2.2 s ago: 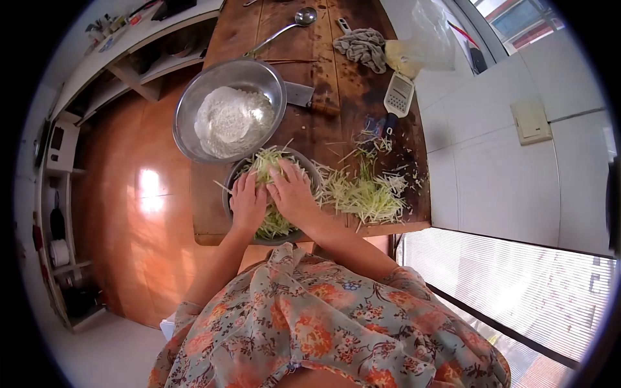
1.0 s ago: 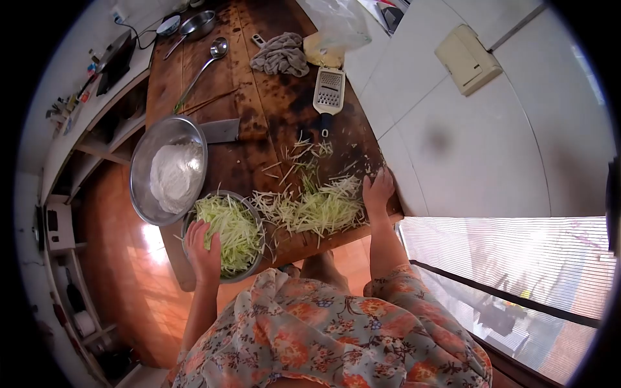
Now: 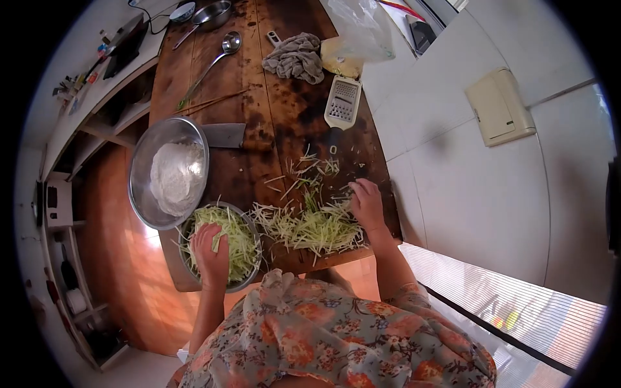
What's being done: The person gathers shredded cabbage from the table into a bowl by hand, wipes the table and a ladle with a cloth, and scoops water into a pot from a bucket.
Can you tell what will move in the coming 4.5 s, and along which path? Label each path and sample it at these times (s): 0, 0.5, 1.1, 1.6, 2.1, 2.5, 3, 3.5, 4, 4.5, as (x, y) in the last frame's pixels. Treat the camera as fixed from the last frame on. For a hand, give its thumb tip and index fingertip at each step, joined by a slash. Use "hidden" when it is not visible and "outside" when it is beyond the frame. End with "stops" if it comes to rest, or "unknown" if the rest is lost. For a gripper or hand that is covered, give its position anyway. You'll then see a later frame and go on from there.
left hand: (223, 238)/(220, 229) (226, 235)/(225, 232) (227, 235)/(226, 228) (224, 240)/(223, 233) (222, 235)/(223, 229) (217, 239)/(217, 232) (221, 241)/(220, 235) (222, 246)/(221, 242) (236, 238)/(235, 234) (230, 242)/(230, 238)
right hand: (360, 190)/(362, 177) (346, 191)/(345, 175) (344, 202)/(341, 191) (366, 191)/(379, 176) (380, 200)/(386, 183) (383, 216)/(386, 199) (352, 184)/(351, 172) (354, 154)/(351, 141) (304, 191)/(297, 174) (327, 195)/(322, 181)

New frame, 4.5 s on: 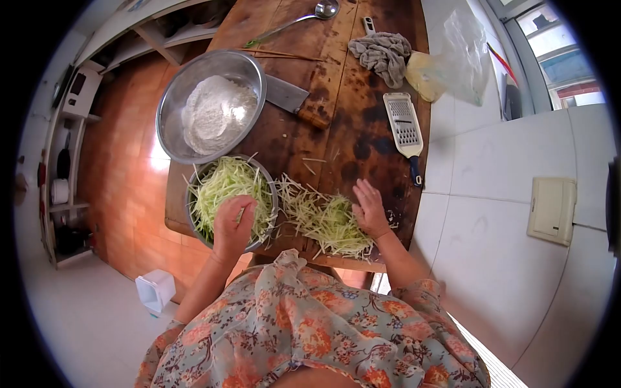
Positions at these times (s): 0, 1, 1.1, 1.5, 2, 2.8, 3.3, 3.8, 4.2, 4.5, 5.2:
large bunch of shredded cabbage: (334, 222) (319, 229) (319, 229) (319, 229) (332, 233) (327, 247) (327, 247) (327, 247) (327, 247) (327, 247) (350, 217)
left hand: (251, 208)/(252, 203) (218, 220)/(217, 217) (214, 220)/(213, 217) (194, 217)/(197, 215) (185, 225)/(182, 216) (205, 235)/(210, 220) (209, 234)/(218, 219) (208, 236)/(217, 220) (210, 237)/(219, 219) (209, 237)/(217, 220) (206, 239)/(212, 223)
right hand: (360, 200)/(363, 184) (280, 158)/(276, 137) (286, 178)/(279, 159) (286, 177)/(280, 165) (304, 228)/(296, 219) (265, 254)/(256, 245) (301, 229)/(298, 216) (283, 214)/(283, 200) (279, 214)/(281, 206) (266, 219)/(263, 212) (307, 228)/(304, 220)

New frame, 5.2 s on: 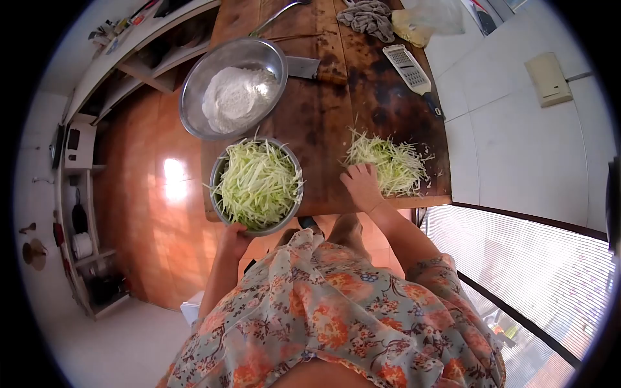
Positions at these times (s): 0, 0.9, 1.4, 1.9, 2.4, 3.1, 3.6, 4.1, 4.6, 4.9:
large bunch of shredded cabbage: (389, 164) (382, 176) (382, 176) (377, 174) (372, 174) (381, 163) (384, 150) (279, 150) (256, 161) hidden
left hand: (241, 229)/(245, 213) (244, 224)/(247, 213) (243, 223)/(247, 217) (244, 224)/(249, 215) (263, 234)/(269, 224) (382, 170)/(374, 150) (386, 154)/(380, 140) (282, 165)/(267, 147) (246, 169)/(240, 156) (243, 170)/(237, 155)
right hand: (348, 187)/(343, 180) (435, 186)/(447, 176) (441, 181)/(451, 174) (414, 175)/(416, 164) (407, 177)/(419, 162) (390, 173)/(398, 155) (398, 152)/(392, 143) (293, 153)/(285, 143) (261, 161)/(261, 151) (262, 160)/(265, 145)

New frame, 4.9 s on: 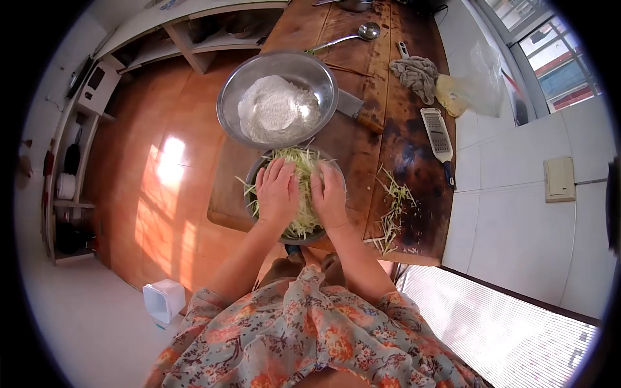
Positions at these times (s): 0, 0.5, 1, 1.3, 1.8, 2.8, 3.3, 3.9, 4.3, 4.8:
small bunch of cabbage shreds: (394, 206) (394, 206) (394, 206) (394, 206) (394, 206) (390, 238) (389, 233) (390, 230) (397, 225) (400, 224)
left hand: (296, 179)/(295, 164) (300, 180)/(302, 166) (299, 172)/(301, 162) (307, 198)/(313, 186) (329, 213)/(336, 199) (371, 235)/(377, 230) (370, 241)/(377, 237) (360, 253)/(367, 251) (356, 253)/(363, 253) (346, 252)/(353, 250)
right hand: (316, 176)/(322, 165) (312, 180)/(314, 170) (331, 179)/(330, 173) (344, 184)/(343, 178) (417, 188)/(422, 179) (389, 225)/(384, 212) (396, 226)/(396, 212) (403, 217)/(409, 208) (378, 244)/(390, 224) (364, 249)/(369, 228)

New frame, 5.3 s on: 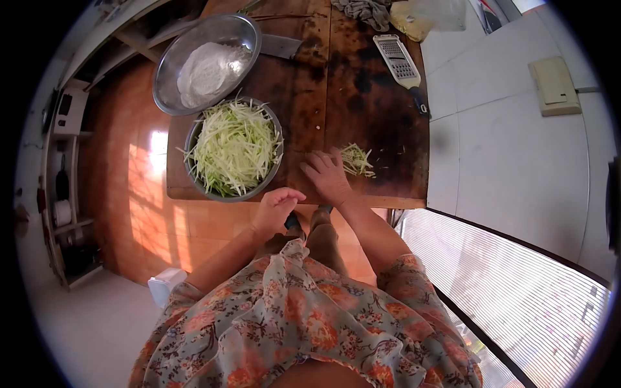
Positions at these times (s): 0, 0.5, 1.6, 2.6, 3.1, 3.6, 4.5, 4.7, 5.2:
metal bowl of shredded cabbage: (234, 149) (234, 149) (234, 149) (233, 150) (240, 156) (294, 173) (270, 203) (259, 232) (302, 248)
small bunch of cabbage shreds: (356, 161) (356, 161) (354, 162) (350, 155) (357, 136) (300, 163) hidden hidden hidden
left hand: (296, 202)/(304, 200) (297, 204)/(305, 202) (296, 207)/(303, 205) (232, 206)/(246, 190) (236, 200)/(241, 191) (270, 215)/(279, 208) (245, 249)/(251, 239) (244, 278)/(246, 271) (289, 280)/(293, 275)
right hand: (320, 172)/(311, 161) (313, 136)/(311, 124) (370, 142)/(380, 129) (349, 158)/(350, 149) (356, 142)/(360, 139) (302, 165)/(307, 150) (409, 151)/(407, 146) (412, 142)/(412, 138) (365, 141)/(361, 137)

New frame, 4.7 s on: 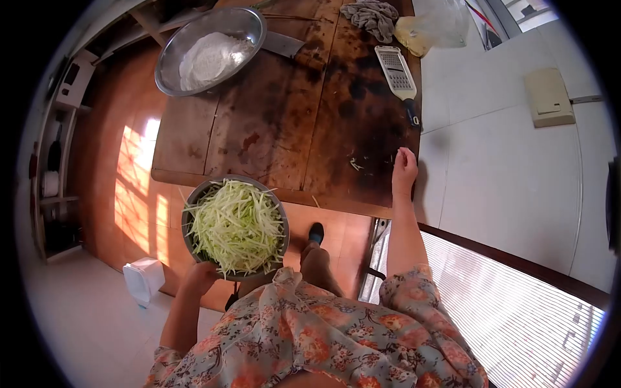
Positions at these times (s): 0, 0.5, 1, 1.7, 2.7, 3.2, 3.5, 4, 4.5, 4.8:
metal bowl of shredded cabbage: (236, 227) (279, 250) (303, 229) (259, 244) (167, 258) (159, 239) (158, 231) (162, 229) (162, 232) (159, 220)
gray cloth: (371, 18) (371, 18) (371, 18) (371, 18) (371, 17) (371, 11) (405, 18) (358, 69) (356, 73) (360, 69)
white vegetable peeler: outside outside outside outside outside outside outside (325, 130) stops
left hand: (215, 272)/(218, 264) (262, 281)/(266, 277) (286, 254)/(287, 243) (249, 277)/(255, 274) (190, 271)/(193, 259) (188, 265)/(184, 255) (183, 259)/(180, 247) (181, 260)/(181, 247) (180, 267)/(179, 252) (180, 258)/(176, 245)
right hand: (401, 151)/(402, 147) (353, 144)/(349, 140) (295, 237)/(290, 234) (228, 244)/(224, 237) (366, 33)/(380, 19) (390, 0)/outside outside (329, 86)/(339, 64) (354, 82)/(350, 64) (367, 84)/(360, 68)

